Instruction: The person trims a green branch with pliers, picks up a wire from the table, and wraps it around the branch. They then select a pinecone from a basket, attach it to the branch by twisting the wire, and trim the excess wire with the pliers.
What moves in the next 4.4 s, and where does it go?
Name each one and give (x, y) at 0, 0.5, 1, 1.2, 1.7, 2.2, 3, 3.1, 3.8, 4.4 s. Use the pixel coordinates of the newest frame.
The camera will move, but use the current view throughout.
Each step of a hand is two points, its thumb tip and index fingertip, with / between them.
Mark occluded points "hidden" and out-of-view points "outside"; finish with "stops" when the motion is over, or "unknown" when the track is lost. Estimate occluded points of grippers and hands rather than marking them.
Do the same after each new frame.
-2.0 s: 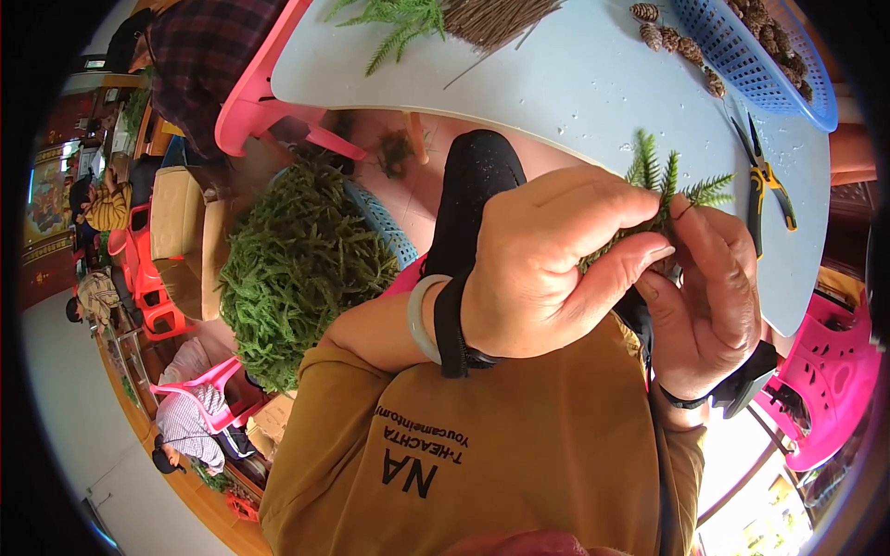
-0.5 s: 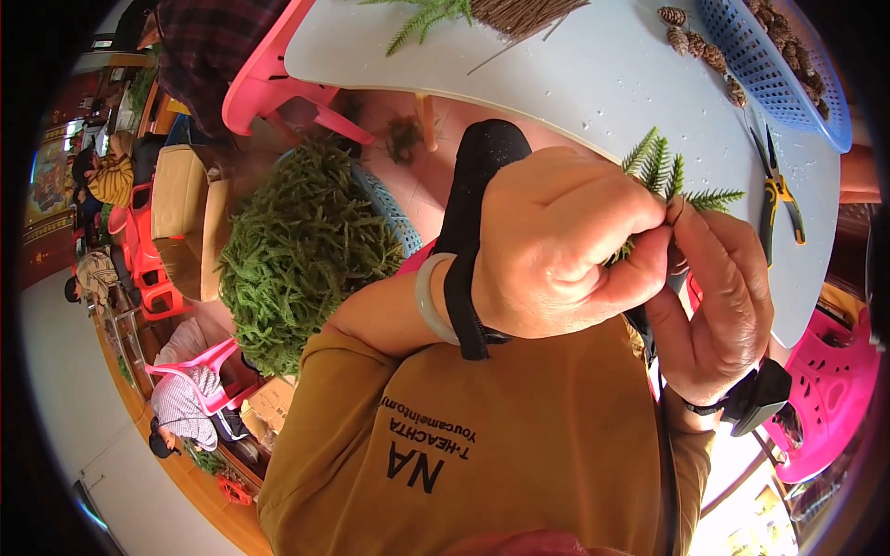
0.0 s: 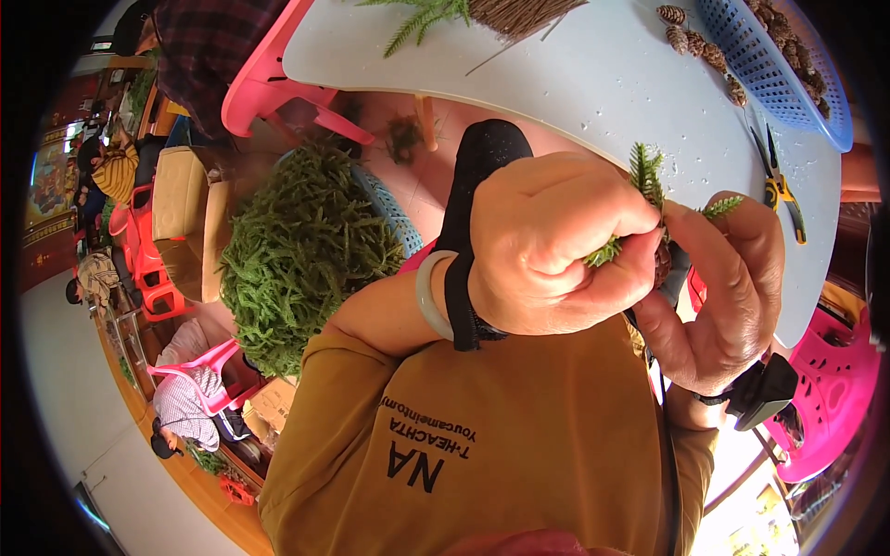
green pine sprig with wired pinecone: (647, 215) (658, 234) (677, 258) (684, 247) (705, 240) (702, 269) (661, 229) (659, 233) (639, 278) (650, 226)
yellow and black needle-nose pliers: (776, 186) (776, 186) (776, 186) (776, 186) (776, 186) (786, 192) (750, 321) (742, 319) (727, 339) (734, 292)
left hand: (634, 220)/(642, 220) (647, 242)/(659, 245) (665, 270)/(671, 267) (667, 259)/(672, 256) (679, 245)/(701, 229) (674, 268)/(712, 247) (633, 224)/(656, 218) (632, 230)/(654, 226) (639, 273)/(673, 219) (644, 241)/(682, 185)
right hand: (637, 296)/(675, 208) (655, 318)/(686, 230) (694, 317)/(700, 246) (710, 285)/(721, 220) (790, 247)/(812, 221) (781, 244)/(798, 213) (732, 400)/(774, 350) (726, 399)/(767, 350) (719, 413)/(753, 364) (736, 325)/(749, 260)

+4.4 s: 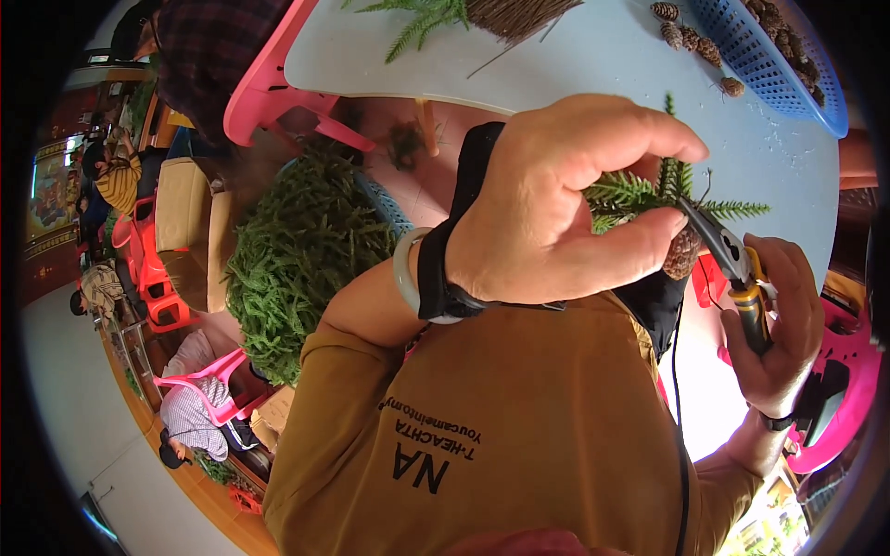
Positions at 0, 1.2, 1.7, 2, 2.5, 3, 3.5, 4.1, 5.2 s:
green pine sprig with wired pinecone: (654, 203) (638, 287) (673, 241) (669, 237) (668, 270) (692, 200) (642, 293) (615, 164) (611, 186)
yellow and black needle-nose pliers: (743, 275) (757, 270) (810, 252) (787, 253) (797, 236) (802, 203) (747, 211) (794, 201) (702, 177)
left hand: (649, 220)/(683, 160) (663, 225)/(686, 240) (687, 260)/(694, 152) (678, 258)/(686, 172) (685, 186)/(719, 227) (722, 203)/(709, 135) (668, 209)/(681, 203) (527, 115)/(547, 25) (614, 215)/(626, 144)
right hand: (746, 310)/(756, 240) (730, 308)/(745, 246) (739, 308)/(761, 237) (730, 309)/(750, 235) (734, 303)/(750, 232) (735, 289)/(752, 213) (715, 291)/(736, 227) (731, 278)/(750, 209) (702, 268)/(718, 197)

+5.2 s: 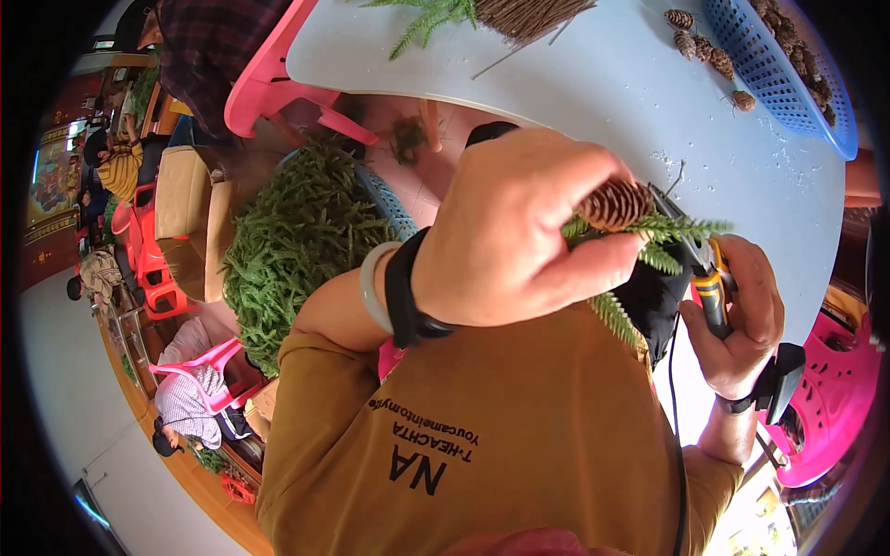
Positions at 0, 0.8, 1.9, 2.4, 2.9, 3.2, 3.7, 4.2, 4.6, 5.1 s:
green pine sprig with wired pinecone: (615, 231) (567, 193) (555, 174) (554, 186) (570, 200) (574, 205) (569, 195) (578, 304) (604, 231) (614, 256)
yellow and black needle-nose pliers: (704, 267) (682, 311) (648, 298) (638, 298) (642, 302) (640, 299) (644, 284) (676, 305) (683, 280) (679, 292)
left hand: (615, 258)/(633, 191) (580, 183)/(594, 179) (569, 169)/(582, 164) (576, 183)/(587, 172) (583, 202)/(597, 197) (592, 209)/(604, 204) (588, 201)/(599, 189) (604, 265)/(630, 243) (585, 235)/(569, 110) (597, 243)/(625, 190)
right hand: (697, 298)/(718, 234) (657, 377)/(686, 280) (618, 367)/(643, 275) (610, 367)/(635, 281) (609, 371)/(640, 287) (605, 367)/(637, 288) (615, 345)/(647, 270) (651, 353)/(676, 272) (664, 343)/(684, 267) (658, 355)/(675, 274)

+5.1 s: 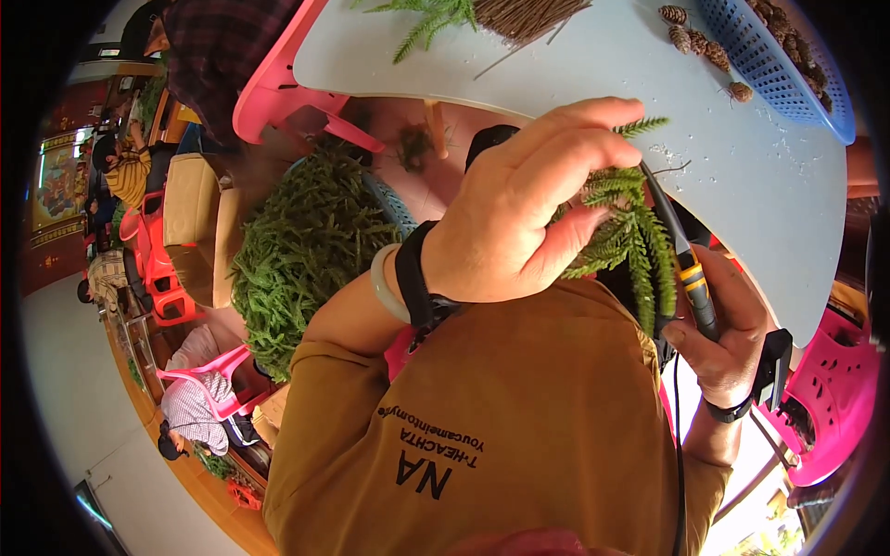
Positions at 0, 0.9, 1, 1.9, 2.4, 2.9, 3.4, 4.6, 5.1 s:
green pine sprig with wired pinecone: (619, 222) (570, 237) (571, 239) (556, 249) (533, 226) (553, 219) (572, 220) (533, 254) (563, 244)
yellow and black needle-nose pliers: (688, 267) (671, 264) (671, 265) (653, 326) (638, 303) (641, 290) (650, 289) (672, 273) (658, 290)
left hand: (601, 212)/(625, 152) (592, 238)/(608, 192) (591, 236)/(607, 190) (537, 218)/(540, 216) (525, 200)/(519, 195) (531, 200)/(533, 191) (546, 188)/(559, 190) (561, 261)/(581, 214) (536, 216)/(548, 208)
right hand: (670, 335)/(683, 249) (655, 323)/(675, 238) (654, 324)/(674, 238) (623, 393)/(655, 293) (610, 366)/(640, 267) (617, 357)/(643, 258) (627, 355)/(649, 260) (646, 338)/(668, 242) (636, 358)/(662, 261)

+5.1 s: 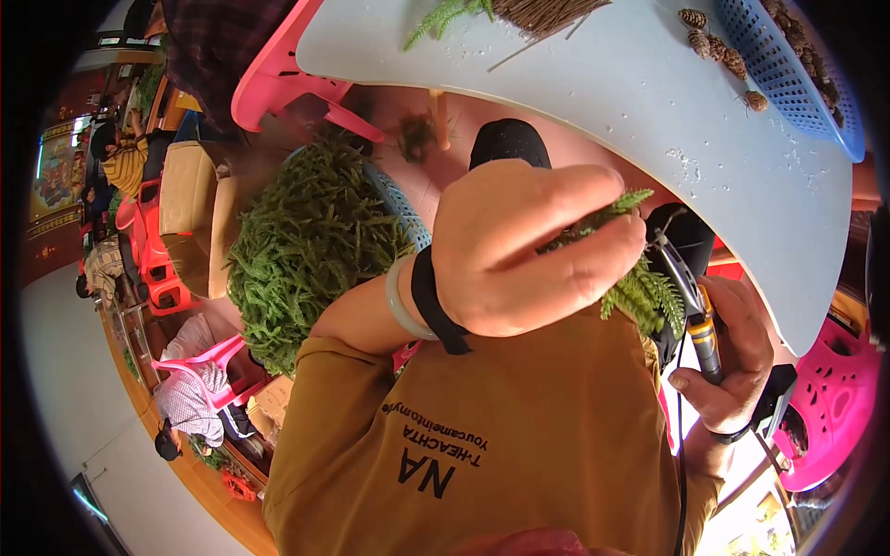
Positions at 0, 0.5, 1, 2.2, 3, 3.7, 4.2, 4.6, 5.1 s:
green pine sprig with wired pinecone: (626, 271) (629, 262) (624, 261) (640, 289) (615, 278) (606, 271) (584, 256) (584, 234) (620, 263)
yellow and black needle-nose pliers: (697, 314) (693, 304) (689, 294) (709, 317) (687, 311) (682, 297) (684, 292) (694, 292) (693, 303)
left hand: (594, 236)/(618, 233) (603, 226)/(621, 223) (600, 222)/(624, 213) (628, 272)/(648, 235) (609, 236)/(623, 229) (608, 239)/(620, 221) (598, 260)/(636, 247) (601, 253)/(620, 225) (615, 230)/(635, 206)
right hand: (671, 381)/(702, 285) (668, 368)/(695, 274) (662, 354)/(686, 265) (682, 377)/(716, 285) (666, 362)/(696, 278) (658, 341)/(686, 267) (659, 324)/(688, 260) (674, 342)/(703, 261) (674, 358)/(704, 273)

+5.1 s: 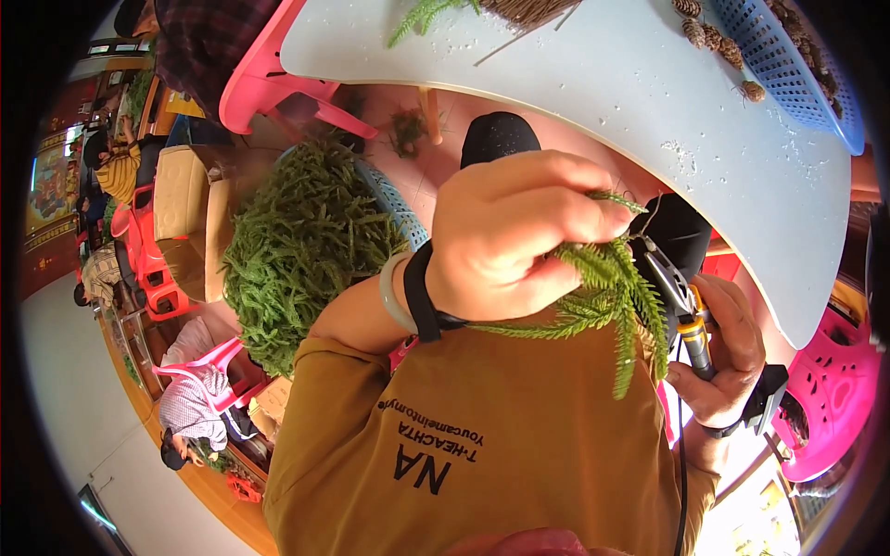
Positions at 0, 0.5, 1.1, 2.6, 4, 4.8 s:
green pine sprig with wired pinecone: (606, 278) (603, 296) (599, 292) (568, 304) (556, 276) (589, 243)
left hand: (601, 240)/(622, 217) (590, 249)/(614, 255) (592, 252)/(608, 242) (588, 302)/(609, 252) (606, 291)/(631, 303) (436, 181)/(446, 143)
right hand: (667, 369)/(699, 281) (650, 375)/(687, 287) (642, 367)/(677, 277) (649, 378)/(676, 287) (650, 376)/(676, 290) (674, 378)/(702, 273)

